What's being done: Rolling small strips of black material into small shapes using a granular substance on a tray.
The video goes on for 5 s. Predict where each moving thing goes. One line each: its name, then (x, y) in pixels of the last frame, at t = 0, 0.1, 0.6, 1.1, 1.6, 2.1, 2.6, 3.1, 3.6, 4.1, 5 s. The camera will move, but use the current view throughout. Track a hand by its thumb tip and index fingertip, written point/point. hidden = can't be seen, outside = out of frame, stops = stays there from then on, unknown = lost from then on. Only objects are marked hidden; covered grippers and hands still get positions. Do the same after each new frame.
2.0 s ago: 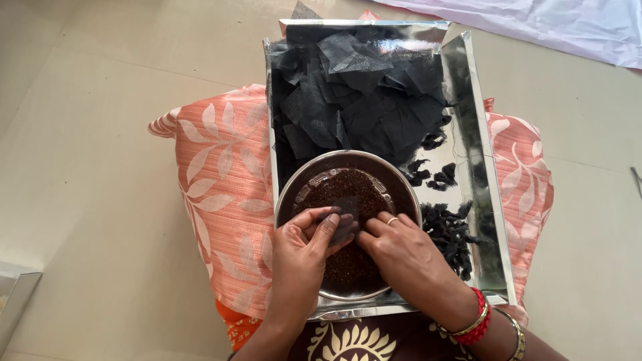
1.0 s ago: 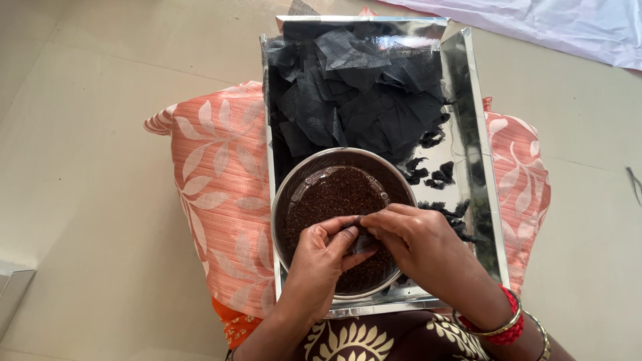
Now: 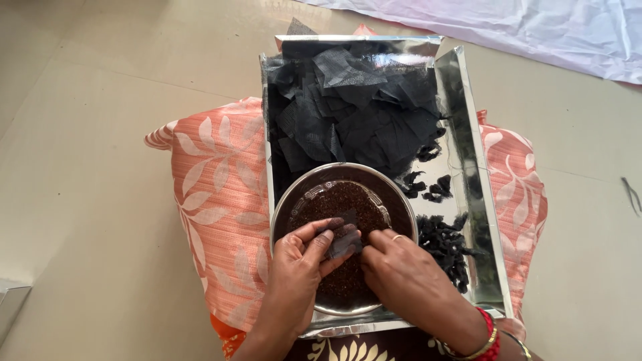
black mesh fabric square: (344, 235) (344, 235) (358, 245) (367, 248) (372, 248) (367, 248) (368, 251) (361, 250) (361, 245) (367, 250) (379, 232)
left hand: (329, 230)/(344, 221) (328, 230)/(344, 221) (343, 236)/(360, 229) (353, 240)/(370, 233) (355, 242)/(365, 235) (357, 244)/(364, 234) (349, 243)/(355, 234) (351, 250)/(358, 243) (356, 251)/(356, 239) (364, 251)/(366, 239) (347, 238)/(352, 226)
right hand: (366, 270)/(376, 268) (370, 261)/(376, 256) (386, 239)/(381, 229) (382, 238)/(374, 222) (384, 241)/(376, 233) (382, 246)/(373, 235) (370, 282)/(374, 243) (378, 258)/(376, 248) (374, 260)/(379, 251) (376, 258)/(380, 241) (396, 237)/(394, 227)

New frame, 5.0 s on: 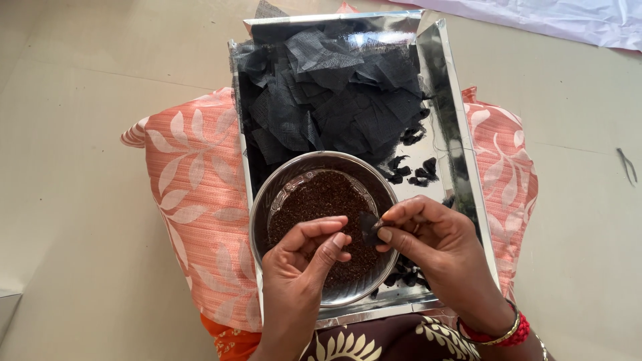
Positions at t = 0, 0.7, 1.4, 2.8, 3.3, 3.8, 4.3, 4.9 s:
black mesh fabric square: (371, 228) (360, 242) (366, 234) (377, 251) (368, 260) (378, 257) (360, 260) (362, 248)
left hand: (337, 236)/(343, 223) (355, 250)/(359, 236) (357, 245)/(361, 234) (373, 262)/(374, 249) (361, 258)/(368, 255) (380, 274)/(380, 256) (353, 260)/(358, 256) (357, 256)/(356, 252)
right hand: (389, 232)/(387, 221) (373, 245)/(369, 235) (376, 240)/(372, 228) (388, 249)/(379, 247) (379, 272)/(368, 255) (385, 253)/(380, 259) (379, 274)/(364, 253) (367, 248)/(373, 253)

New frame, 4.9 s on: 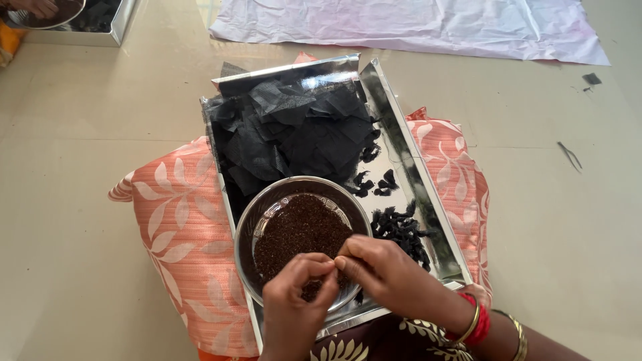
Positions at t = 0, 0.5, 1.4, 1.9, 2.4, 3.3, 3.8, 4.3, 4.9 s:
black mesh fabric square: hidden hidden hidden hidden hidden hidden (314, 245) (302, 254) (324, 266)
left hand: (332, 273)/(331, 269) (333, 280)/(333, 274) (330, 273)/(325, 269) (329, 276)/(319, 269) (337, 281)/(334, 274) (328, 263)/(334, 257) (290, 239)/(320, 238) (288, 253)/(299, 243) (311, 255)/(325, 248)
right hand: (339, 263)/(346, 268) (349, 273)/(348, 270) (349, 272)/(349, 270) (337, 270)/(333, 253) (344, 271)/(352, 274) (355, 153)/(356, 125) (340, 269)/(321, 250) (340, 277)/(324, 269) (343, 258)/(337, 248)

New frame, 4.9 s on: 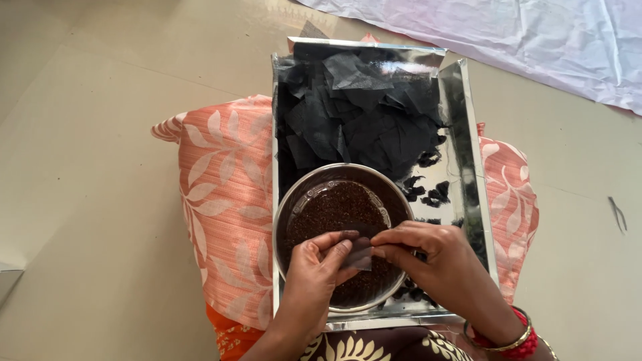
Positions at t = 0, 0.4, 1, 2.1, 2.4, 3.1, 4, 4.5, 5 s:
black mesh fabric square: (357, 254) (358, 254) (359, 253) (356, 247) (362, 242) (373, 237) (372, 252) (369, 257) (371, 261)
left hand: (346, 239)/(359, 235) (351, 242)/(368, 242) (350, 243)/(369, 243) (343, 241)/(360, 235) (347, 242)/(363, 239) (358, 253)/(361, 241) (365, 260)/(364, 249) stops
right hand: (381, 251)/(375, 239) (381, 250)/(366, 239) (380, 251)/(367, 239) (376, 253)/(368, 243) (385, 248)/(378, 241) (373, 256)/(376, 221) (383, 261)/(377, 250) stops

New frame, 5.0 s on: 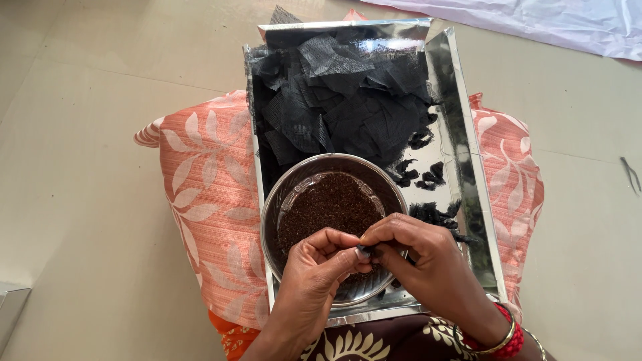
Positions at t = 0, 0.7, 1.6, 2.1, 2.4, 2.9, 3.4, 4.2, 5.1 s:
black mesh fabric square: (366, 252) (365, 250) (372, 263) (377, 255) (363, 253) (380, 264) (361, 258) (366, 260) (424, 248)
left hand: (357, 251)/(358, 244) (362, 251)/(363, 244) (365, 262)/(371, 257) (375, 269)/(372, 258) (356, 252)/(358, 248) (378, 282)/(375, 273) (358, 260)/(358, 258) (366, 267)/(356, 246) (383, 269)/(377, 235)
right hand: (380, 252)/(369, 240) (375, 251)/(366, 248) (385, 270)/(377, 259) (381, 246)/(378, 250) (375, 271)/(361, 239) (387, 258)/(399, 286) (379, 279)/(363, 243) (392, 251)/(384, 233) (427, 252)/(432, 249)

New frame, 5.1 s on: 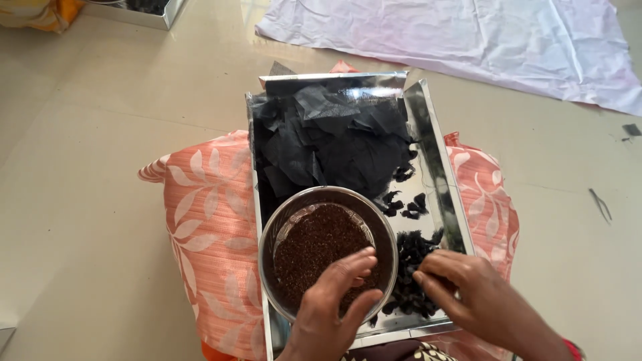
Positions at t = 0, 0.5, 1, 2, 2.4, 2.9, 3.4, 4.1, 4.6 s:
black mesh fabric square: hidden hidden (360, 233) (346, 248) (331, 256) (335, 252) (326, 246) (359, 272) (357, 275)
narrow black mesh strip: hidden hidden hidden (358, 219) (343, 221) (358, 224) stops
left hand: (379, 295)/(373, 262) (358, 272)/(365, 263) (332, 249)/(338, 229) (339, 249)/(347, 246) (328, 254)/(336, 243) (320, 255)/(331, 248) (309, 249)/(320, 238) (351, 267)/(363, 259) (349, 268)/(360, 260)
right hand: (420, 279)/(425, 276) (385, 156)/(388, 139) (360, 253)/(359, 242) (372, 186)/(366, 172) (364, 246)/(340, 212) (408, 192)/(403, 161) (350, 290)/(334, 277) (378, 273)/(362, 260) (375, 272)/(364, 261)

